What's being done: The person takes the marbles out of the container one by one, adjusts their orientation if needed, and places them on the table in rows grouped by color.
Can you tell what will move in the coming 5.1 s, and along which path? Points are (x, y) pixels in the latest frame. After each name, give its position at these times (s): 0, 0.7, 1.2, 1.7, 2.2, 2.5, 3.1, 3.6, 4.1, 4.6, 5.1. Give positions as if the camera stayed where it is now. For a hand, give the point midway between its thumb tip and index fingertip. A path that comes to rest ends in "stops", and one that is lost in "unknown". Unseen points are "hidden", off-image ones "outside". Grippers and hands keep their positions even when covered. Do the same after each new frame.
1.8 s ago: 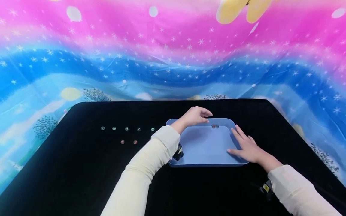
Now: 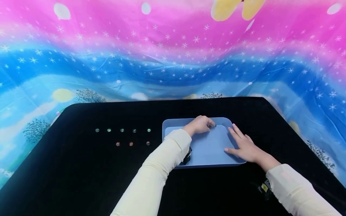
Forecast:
reddish glass marble: (210, 125) (208, 128) (208, 124) (196, 117) (166, 119) (152, 124) (133, 135) (119, 139) (108, 144) (104, 142) (104, 142)
left hand: (215, 128) (211, 128) (211, 123) (199, 116) (169, 117) (155, 124) (136, 134) (121, 139) (110, 143) stops

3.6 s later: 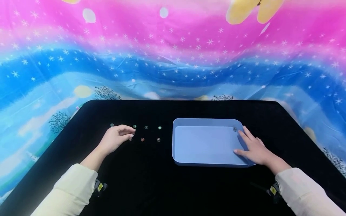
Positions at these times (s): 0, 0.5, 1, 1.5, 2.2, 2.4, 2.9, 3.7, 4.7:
reddish glass marble: (133, 133) (123, 137) (119, 136) stops
left hand: (135, 134) (124, 137) (120, 137) (121, 137) (121, 136) (121, 136) (122, 134) (133, 124) (167, 120)

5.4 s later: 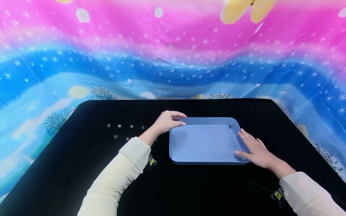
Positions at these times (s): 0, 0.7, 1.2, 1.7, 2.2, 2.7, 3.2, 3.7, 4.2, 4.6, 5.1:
left hand: (187, 120) (205, 120) (214, 119) (221, 117) (226, 121) (229, 125) (233, 126) (234, 127) (233, 128) (235, 129) (236, 131)

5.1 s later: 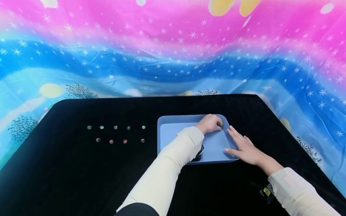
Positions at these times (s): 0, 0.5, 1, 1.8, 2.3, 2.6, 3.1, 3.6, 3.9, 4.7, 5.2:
dark glass marble: (221, 127) (220, 127) (218, 119) (211, 106) (200, 106) (193, 107) (183, 110) (171, 114) (163, 116) (137, 125) (115, 130)
left hand: (224, 129) (224, 129) (221, 120) (213, 107) (202, 107) (195, 108) (185, 111) (173, 115) (165, 117) (139, 126) (117, 131)

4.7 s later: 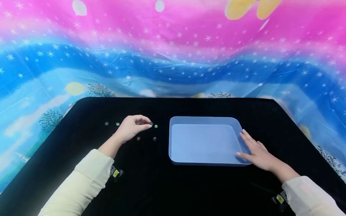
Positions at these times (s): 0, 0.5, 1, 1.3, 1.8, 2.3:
dark glass marble: (151, 124) (130, 128) (115, 131) (108, 132) (102, 134) (101, 135)
left hand: (153, 124) (131, 128) (116, 131) (108, 133) (101, 135) (101, 136)

